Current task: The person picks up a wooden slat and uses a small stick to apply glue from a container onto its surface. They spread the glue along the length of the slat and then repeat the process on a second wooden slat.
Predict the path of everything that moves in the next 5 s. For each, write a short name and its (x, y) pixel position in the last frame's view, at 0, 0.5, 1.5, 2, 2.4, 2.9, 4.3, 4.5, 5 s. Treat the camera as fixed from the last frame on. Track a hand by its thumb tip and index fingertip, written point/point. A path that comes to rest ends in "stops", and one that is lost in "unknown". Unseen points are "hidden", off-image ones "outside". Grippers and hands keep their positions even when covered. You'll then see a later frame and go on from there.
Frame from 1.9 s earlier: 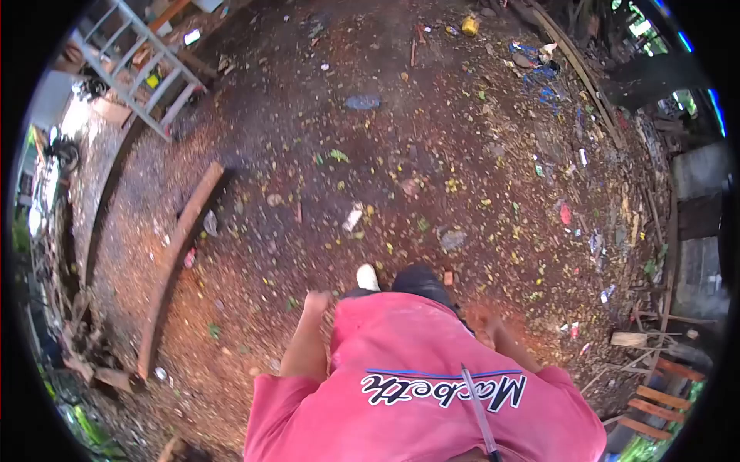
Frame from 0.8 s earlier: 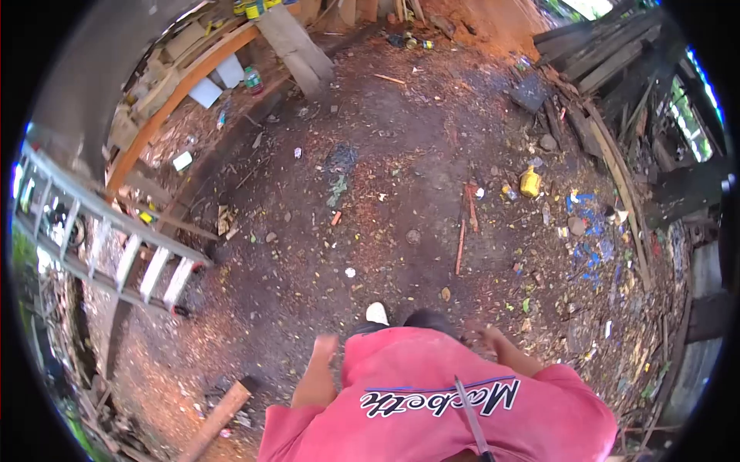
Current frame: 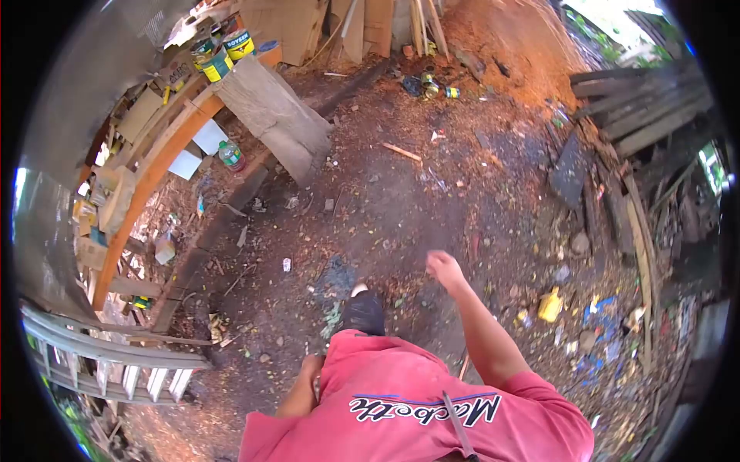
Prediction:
left hand: (326, 357)/(323, 362) (334, 171)/(333, 180) (334, 96)/(335, 103) (299, 50)/(301, 54) (265, 19)/(265, 24) (235, 45)/(237, 46) (187, 41)/(187, 43) (184, 40)/(184, 42) (189, 34)/(189, 35)
right hand: (431, 262)/(427, 262) (474, 217)/(468, 223) (382, 39)/(384, 42) (357, 36)/(358, 38) (284, 12)/(283, 15) (287, 19)/(289, 20) (224, 12)/(225, 12) (225, 0)/(224, 1) outside

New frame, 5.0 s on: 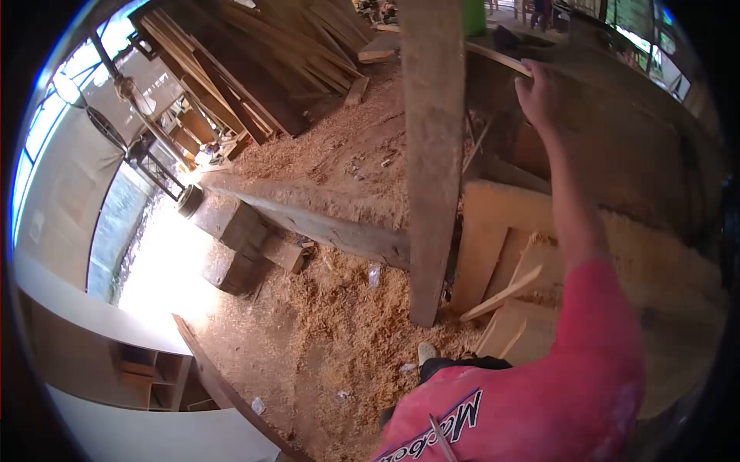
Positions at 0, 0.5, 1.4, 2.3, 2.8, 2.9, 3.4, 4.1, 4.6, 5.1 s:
long thin wooden slat: (502, 59) (488, 58) (469, 105) (335, 186) (218, 225) (213, 221) (176, 211) (149, 171) (172, 128) (179, 140)
left hand: (354, 440)/(360, 443) (299, 364)/(303, 368) (231, 304)/(237, 308) (266, 304)/(268, 310) (216, 271)/(223, 276) (212, 266)/(216, 272) (166, 255)/(166, 256) (146, 206)/(147, 204) (156, 169)/(159, 168) (164, 136)/(167, 138)
right hand: (516, 82)/(522, 68) (519, 67)/(522, 67) (479, 140)/(513, 132) (349, 196)/(350, 206) (237, 200)/(237, 209) (231, 198)/(232, 206) (197, 192)/(196, 195) (167, 149)/(166, 152) (189, 113)/(190, 114) (192, 151)/(189, 151)

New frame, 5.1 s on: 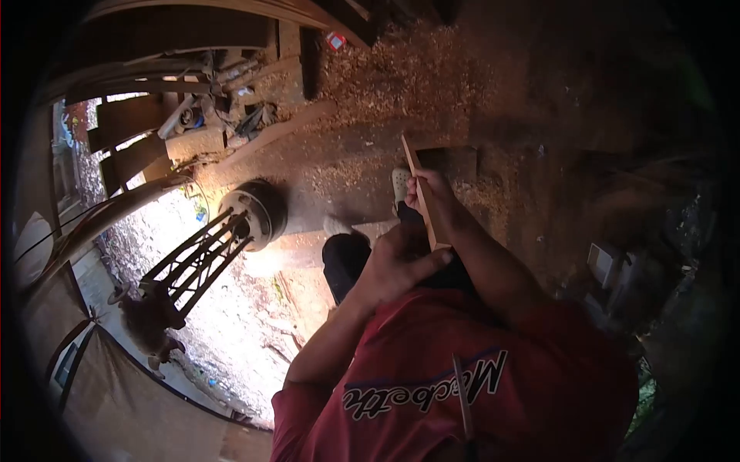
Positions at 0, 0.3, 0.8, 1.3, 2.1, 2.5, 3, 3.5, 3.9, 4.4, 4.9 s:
long thin wooden slat: (421, 191) (400, 171) (395, 164) (396, 163) (401, 159) (404, 164) (405, 161) (407, 162) (408, 160) (415, 166) (408, 165)
left hand: (443, 255)/(432, 240) (417, 216)/(405, 204) (410, 197)/(400, 200) (404, 192)/(379, 162) (403, 166)/(395, 154) (414, 192)/(398, 173) (415, 190)/(400, 171) (424, 192)/(407, 172) (420, 186)/(405, 167) (435, 192)/(392, 132) (431, 190)/(383, 128)
right hand: (415, 168)/(414, 176) (399, 154)/(396, 162) (397, 144)/(389, 159) (414, 159)/(403, 172) (434, 183)/(431, 191) (447, 204)/(450, 215) (437, 198)/(439, 207) (441, 202)/(443, 211) (437, 199)/(438, 206) (427, 162)/(416, 170) (417, 138)/(398, 147)

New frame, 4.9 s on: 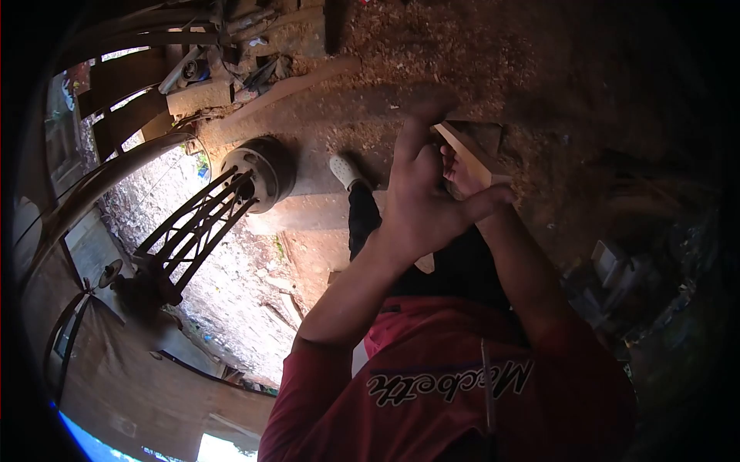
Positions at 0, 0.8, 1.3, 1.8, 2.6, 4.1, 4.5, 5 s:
long thin wooden slat: (467, 152) (462, 147) (451, 151) (595, 188) hidden hidden hidden hidden
left hand: (502, 196)/(460, 106) (488, 194)/(423, 118) (481, 206)/(472, 160) unknown
right hand: (474, 118)/(448, 123) (449, 128)/(441, 131) (449, 134)/(438, 138) (580, 98)/(567, 92) unknown

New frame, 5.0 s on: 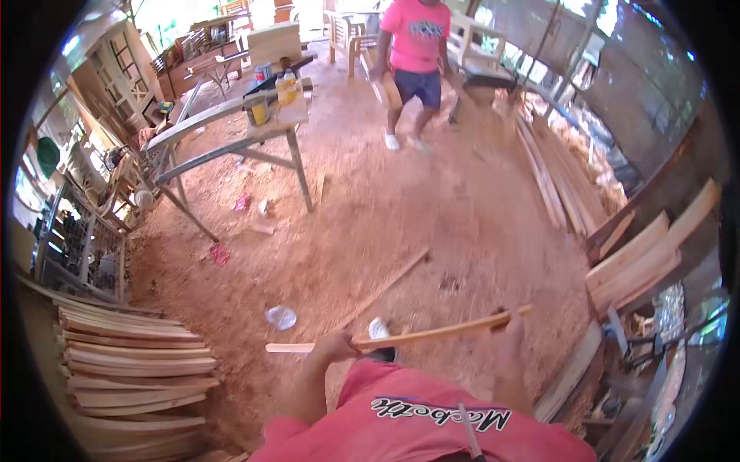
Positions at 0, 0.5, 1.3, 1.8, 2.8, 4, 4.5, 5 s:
long thin wooden slat: (407, 337) (401, 188) (347, 51) (395, 33) (304, 18) (296, 34) (285, 51) (281, 52)
left hand: (362, 356)/(349, 349) (387, 195)/(374, 194) (371, 70)/(366, 69) (362, 55)/(360, 59) (311, 12)/(305, 16) (327, 13)/(325, 14) (314, 43)/(313, 46) (313, 46)/(311, 50)
right hand: (515, 305)/(510, 305) (477, 204)/(476, 206) (377, 73)/(378, 76) (406, 26)/(402, 27) (303, 21)/(302, 24) (274, 22)/(273, 22) (281, 11)/(280, 12) (281, 21)/(280, 23)

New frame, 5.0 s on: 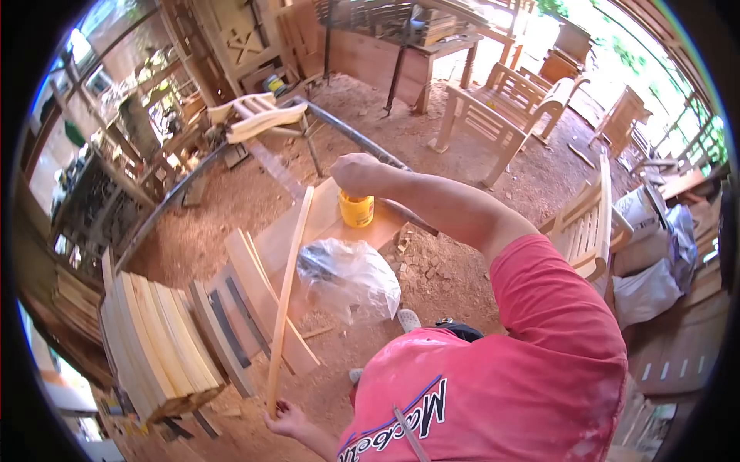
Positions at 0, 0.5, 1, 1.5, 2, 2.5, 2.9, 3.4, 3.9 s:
long thin wooden slat: (287, 285) (285, 298) (252, 346) (264, 402) (263, 410) (264, 410) (265, 410) stops
small flat wooden glue stick: (359, 182) (370, 195) (384, 204) (314, 277) (304, 312) (314, 326) (320, 295) (306, 322) (313, 296)
left hand: (261, 412)/(264, 402) (261, 430)/(257, 415) outside outside unknown
right hand: (350, 183)/(349, 181) (394, 190)/(396, 182) (409, 216)/(412, 217) (347, 299)/(340, 290) (340, 325)/(331, 311) (348, 324)/(340, 328) (355, 303)/(347, 301) (340, 315)/(328, 312) (342, 302)/(335, 296)

